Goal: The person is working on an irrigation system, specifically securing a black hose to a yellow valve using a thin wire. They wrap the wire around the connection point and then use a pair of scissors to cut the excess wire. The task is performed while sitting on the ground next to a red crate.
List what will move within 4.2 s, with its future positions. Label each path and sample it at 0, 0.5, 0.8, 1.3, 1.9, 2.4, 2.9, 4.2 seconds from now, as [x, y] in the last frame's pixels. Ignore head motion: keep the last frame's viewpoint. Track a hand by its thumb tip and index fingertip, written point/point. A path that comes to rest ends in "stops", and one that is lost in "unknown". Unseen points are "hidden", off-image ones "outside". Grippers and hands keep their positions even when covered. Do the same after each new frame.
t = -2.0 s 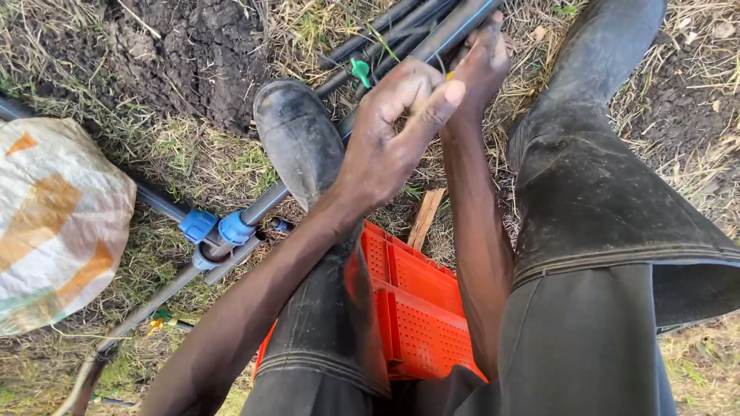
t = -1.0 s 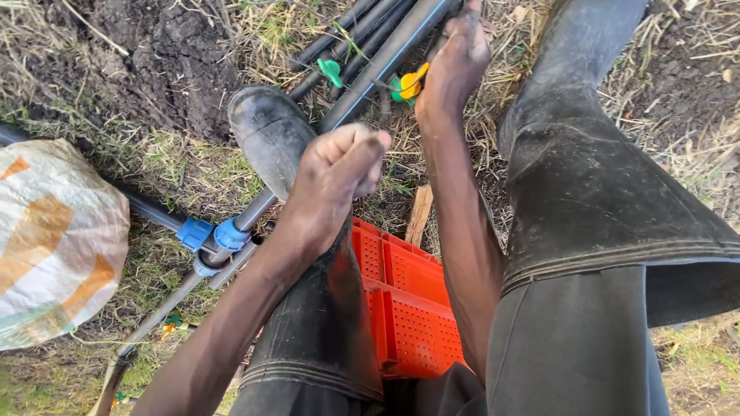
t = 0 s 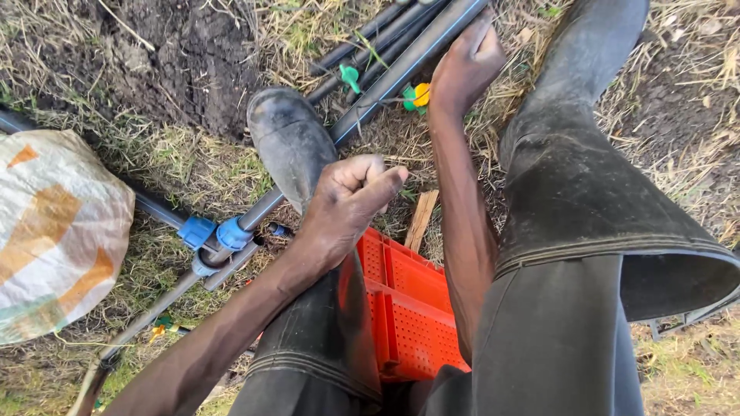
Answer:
thin grey wire: [387, 101] [425, 110] [442, 114] [426, 114] [475, 104] [495, 118] [482, 119] [408, 59]
left hand: [403, 170]/[361, 200] [403, 116]/[387, 141] [371, 88]/[342, 52] [441, 132]/[441, 132] [461, 116]/[462, 104] [440, 113]/[435, 112] [437, 110]/[430, 112] [441, 102]/[437, 105]
right hand: [488, 18]/[463, 45] [513, 39]/[489, 38] [509, 66]/[488, 67] [460, 100]/[468, 100] [466, 112]/[478, 118] [469, 121]/[470, 140] [475, 121]/[462, 125] [472, 136]/[471, 130]

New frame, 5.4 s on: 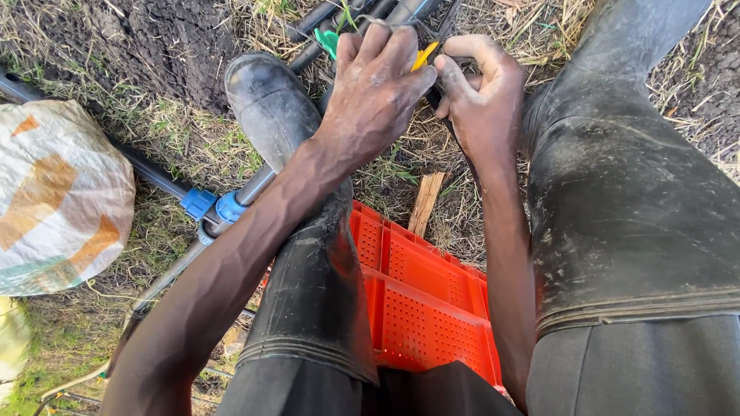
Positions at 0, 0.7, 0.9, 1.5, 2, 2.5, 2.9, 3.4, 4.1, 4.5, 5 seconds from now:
thin grey wire: [387, 21] [384, 85] [390, 83] [398, 84] [403, 92] [427, 109] [433, 87] [452, 58] [456, 35] [457, 23] [444, 64]
left hand: [420, 78]/[418, 75] [419, 105]/[419, 113] [419, 106]/[419, 110] [411, 113]/[405, 90] [417, 99]/[390, 125] [401, 104]/[374, 123] [400, 111]/[375, 134] [449, 97]/[411, 125] [397, 49]/[390, 108] [406, 98]/[377, 124] [420, 136]/[390, 153]
right hand: [438, 57]/[443, 46] [435, 100]/[433, 94] [433, 94]/[434, 89] [442, 80]/[441, 81] [444, 67]/[447, 83] [448, 26]/[457, 46] [465, 64]/[477, 80] [473, 18]/[457, 36] outside outside outside

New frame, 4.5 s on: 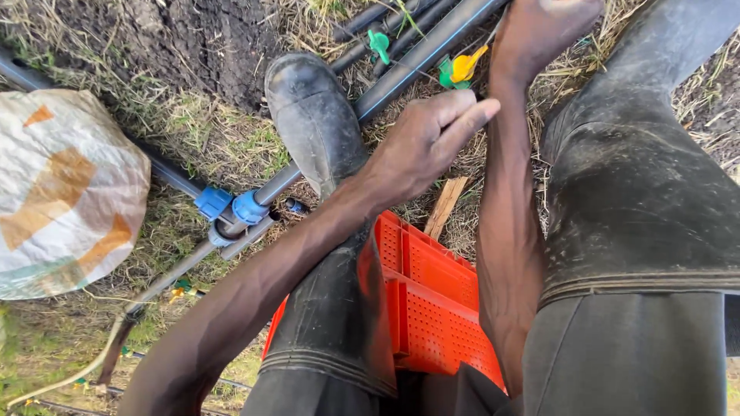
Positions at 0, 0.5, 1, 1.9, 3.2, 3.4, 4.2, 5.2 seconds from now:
thin grey wire: [491, 37] [477, 76] [459, 101] [421, 112] [432, 104] stops
scissors with grey and blue handles: hidden hidden outside outside [488, 177] [495, 208] [513, 214] [495, 177]
left hand: [490, 114]/[453, 137] [493, 150]/[456, 165] [484, 130]/[439, 149] [424, 130]/[421, 156] [360, 140]/[356, 123] [517, 180]/[529, 159] [545, 199]/[543, 194] [503, 125]/[501, 92]
right hand: outside outside/[529, 2] outside/[567, 25] [533, 98]/[521, 108] [504, 203]/[484, 189] [507, 226]/[488, 206] [526, 223]/[497, 217] [493, 214]/[497, 201]

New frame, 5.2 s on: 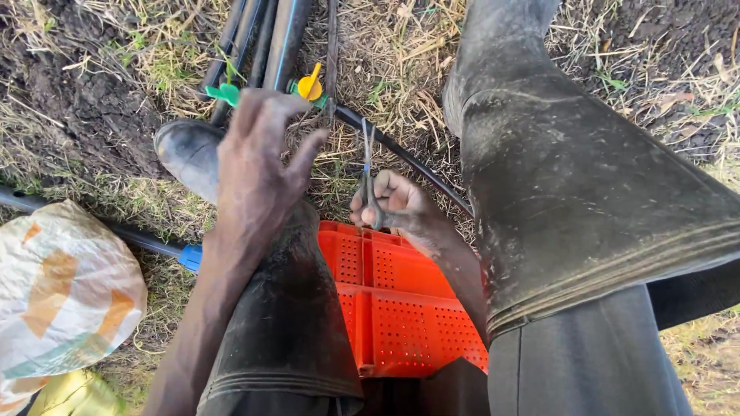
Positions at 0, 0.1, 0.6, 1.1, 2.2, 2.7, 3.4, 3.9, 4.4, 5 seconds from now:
scissors with grey and blue handles: [368, 177] [374, 162] [361, 165] [336, 172] [337, 155] [331, 151] [321, 133] [323, 137] [328, 135] [325, 125]
left hand: [327, 132]/[306, 104] [324, 131]/[324, 104] [306, 125]/[317, 111] [300, 135]/[322, 130] [304, 116]/[325, 130] [304, 115]/[321, 129] [299, 123]/[319, 111] [298, 119]/[320, 114] [299, 124]/[322, 108] [298, 130]/[323, 111]
right hand: [369, 215]/[380, 199] [369, 204]/[380, 192] [357, 201]/[364, 187] [340, 211]/[343, 195] [344, 198]/[345, 178] [339, 194]/[334, 178] [314, 175]/[328, 162] [322, 180]/[349, 168] [327, 180]/[331, 148] [317, 164]/[337, 156]

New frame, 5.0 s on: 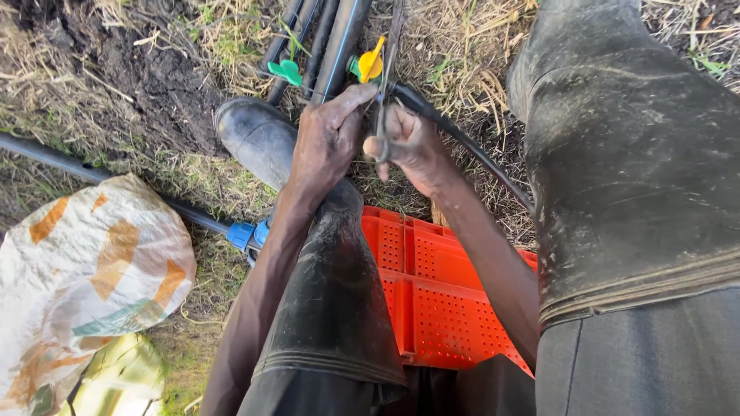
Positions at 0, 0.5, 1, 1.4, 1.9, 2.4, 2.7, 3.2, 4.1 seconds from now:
scissors with grey and blue handles: [383, 106] [385, 107] [383, 133] [386, 136] [381, 122] [384, 118] [386, 118] [384, 126] [379, 113]
left hand: [354, 111]/[382, 92] [353, 108]/[382, 90] [376, 104]/[385, 93] stops
right hand: [372, 147]/[390, 139] [363, 137]/[386, 137] [363, 171]/[389, 155] [367, 178]/[398, 153] [358, 162]/[397, 141] [361, 156]/[419, 153] [365, 158]/[414, 156] [361, 167]/[403, 147] [351, 145]/[415, 146]

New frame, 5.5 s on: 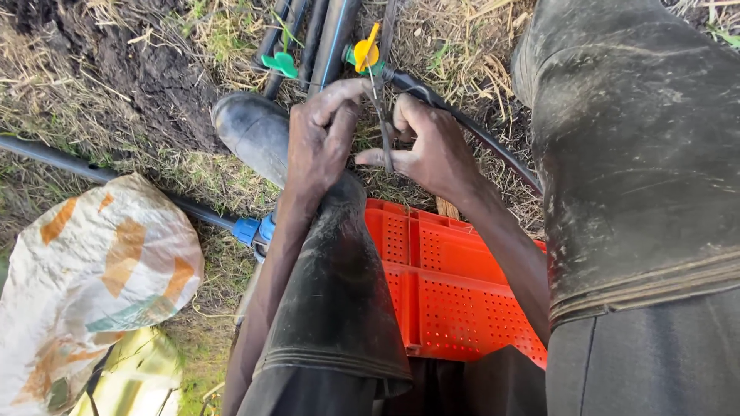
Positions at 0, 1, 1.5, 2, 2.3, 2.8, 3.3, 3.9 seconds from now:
thin grey wire: [370, 83] [332, 89] [332, 89] [347, 70] [364, 80] [338, 51] [337, 55] [346, 60]
scissors with grey and blue handles: [382, 118] [368, 157] [371, 165] [407, 132] [398, 138] [384, 131] [385, 127] [388, 116]
left hand: [355, 93]/[376, 83] [373, 159]/[367, 126] [374, 162]/[385, 158] [369, 99]/[370, 82] [360, 81]/[358, 78] [364, 80]/[373, 80] [360, 79]/[365, 87] [366, 83]/[374, 74]
right hand: [359, 157]/[398, 133] [353, 202]/[372, 178] [362, 197]/[388, 199] [385, 173]/[409, 164] [381, 184]/[404, 171] [386, 180]/[394, 163] [390, 175]/[406, 154] [388, 165]/[402, 135]

